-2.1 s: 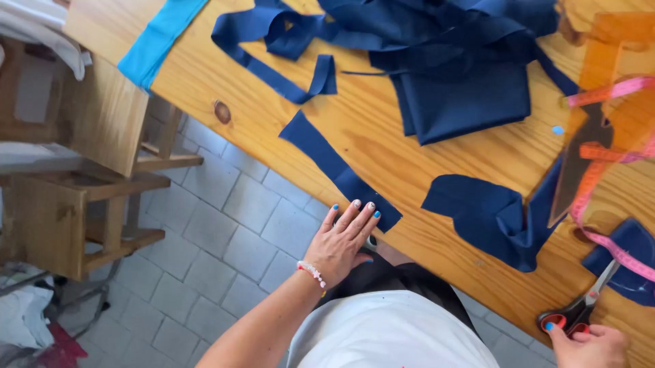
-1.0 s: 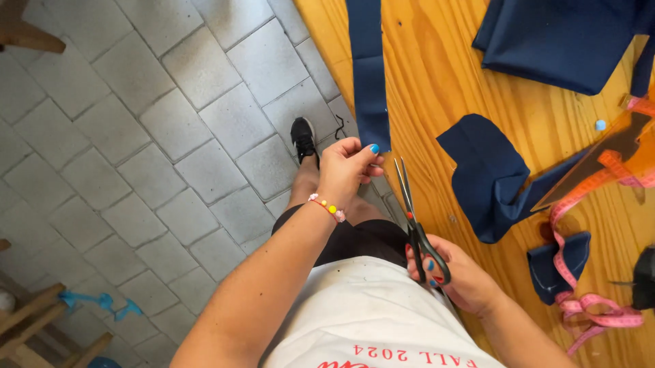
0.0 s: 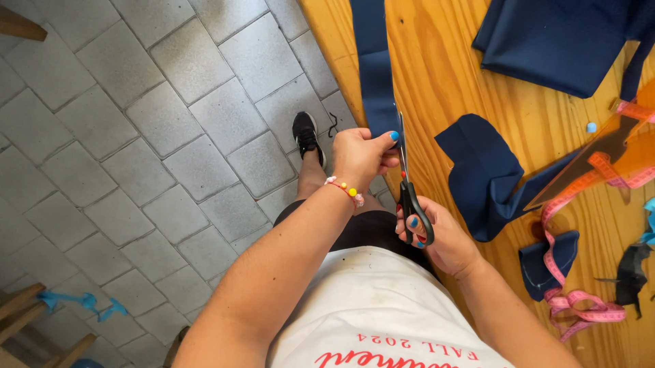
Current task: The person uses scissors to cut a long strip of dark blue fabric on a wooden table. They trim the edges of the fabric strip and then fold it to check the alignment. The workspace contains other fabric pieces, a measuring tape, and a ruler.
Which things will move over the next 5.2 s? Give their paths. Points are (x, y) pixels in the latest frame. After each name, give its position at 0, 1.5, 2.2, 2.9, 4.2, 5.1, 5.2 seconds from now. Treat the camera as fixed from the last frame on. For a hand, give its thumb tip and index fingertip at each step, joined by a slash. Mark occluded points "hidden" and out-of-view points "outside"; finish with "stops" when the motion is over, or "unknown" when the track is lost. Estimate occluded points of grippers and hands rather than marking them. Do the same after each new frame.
black and red scissors: (404, 178) (406, 179) (408, 168) (409, 165) stops
left hand: (392, 137)/(388, 142) (393, 138)/(393, 143) (397, 138)/(395, 143) (399, 138)/(396, 144) (387, 121)/(382, 125) (392, 124)/(387, 123) (394, 124)/(388, 122)
right hand: (402, 215)/(399, 215) (400, 211)/(404, 216) (402, 202)/(405, 208) (402, 199)/(408, 206) (406, 194)/(409, 202) (403, 196)/(404, 199) (402, 196)/(403, 201)

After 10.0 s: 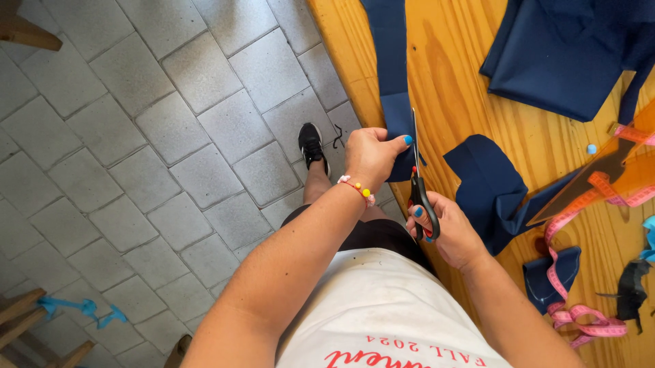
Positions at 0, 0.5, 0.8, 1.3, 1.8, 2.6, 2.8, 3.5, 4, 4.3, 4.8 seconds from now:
left hand: (405, 144)/(400, 143) (405, 145)/(400, 144) (404, 145)/(398, 144) (407, 126)/(402, 125) (408, 128)/(402, 125) (405, 132)/(400, 128) (404, 132)/(399, 129) (405, 135)/(400, 134) stops

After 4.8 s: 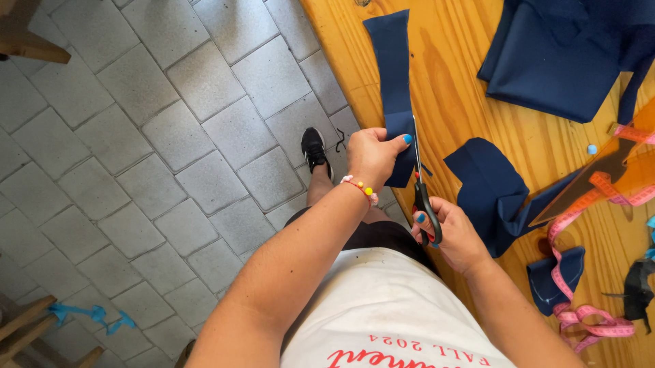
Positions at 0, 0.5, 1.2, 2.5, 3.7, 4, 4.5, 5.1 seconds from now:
dark blue fabric strip: (397, 103) (398, 105) (402, 112) stops
black and red scissors: (419, 178) (419, 179) (420, 169) (418, 171) (420, 164) stops
left hand: (404, 143)/(398, 140) (408, 132)/(401, 132) (409, 139)/(403, 138) (406, 137)/(400, 138) (406, 128)/(404, 128) stops
right hand: (411, 212)/(417, 219) (411, 213)/(417, 221) (413, 201)/(413, 209) (409, 204)/(415, 213) (412, 196)/(413, 204) stops

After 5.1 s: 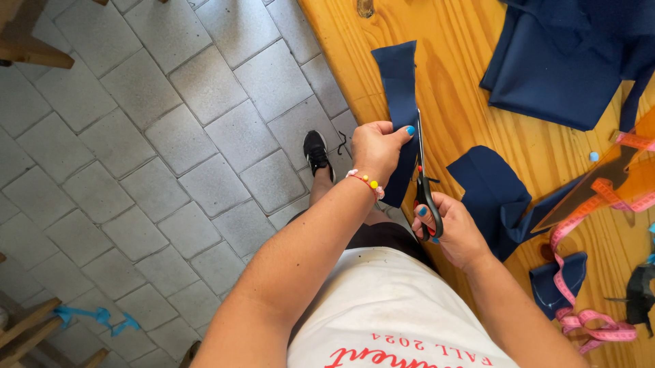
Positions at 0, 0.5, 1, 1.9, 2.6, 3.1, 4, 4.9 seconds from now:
dark blue fabric strip: (406, 124) (409, 126) (409, 126) (411, 128) (411, 128) (409, 129) (440, 97) (507, 216)
black and red scissors: (422, 171) (424, 173) (425, 171) (422, 158) (422, 157) (420, 159) (448, 160) (467, 226)
left hand: (407, 136)/(405, 136) (410, 115)/(404, 116) (406, 116)/(403, 116) (410, 118)/(405, 117) (409, 119)/(404, 118) (409, 117)/(402, 116) (440, 103)/(436, 90) (525, 220)/(530, 190)
right hand: (412, 204)/(418, 213) (414, 205)/(420, 214) (415, 204)/(418, 213) (412, 192)/(411, 197) (411, 191)/(410, 197) (410, 193)/(413, 202) (435, 213)/(425, 197) (435, 276)/(455, 251)

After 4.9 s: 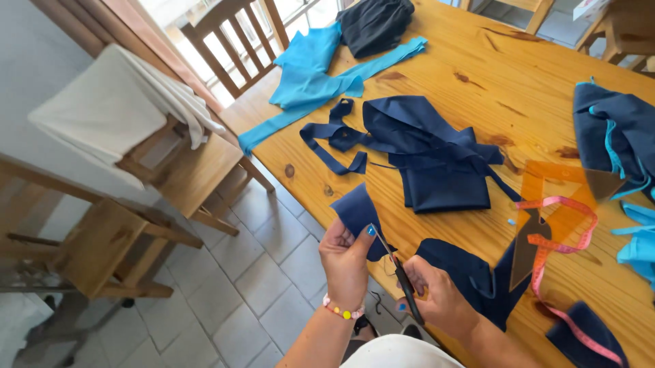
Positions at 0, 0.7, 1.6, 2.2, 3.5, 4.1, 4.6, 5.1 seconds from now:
dark blue fabric strip: (366, 226) (365, 239) (325, 228) (321, 226) (326, 227) (319, 223) (322, 225) (323, 228)
black and red scissors: (396, 263) (391, 261) (364, 257) (362, 256) (360, 248) (359, 249) (358, 249) (354, 245)
left hand: (373, 225)/(367, 212) (371, 238)/(367, 230) (335, 230)/(329, 227) (328, 227)/(322, 223) (334, 228)/(326, 223) (322, 221)/(297, 198) (322, 221)/(297, 199) (323, 223)/(301, 201)
right hand: (394, 304)/(402, 284) (394, 302)/(405, 283) (366, 298)/(376, 280) (362, 297)/(372, 281) (360, 287)/(370, 273) (360, 285)/(372, 276) (360, 284)/(370, 278) (358, 283)/(365, 271)

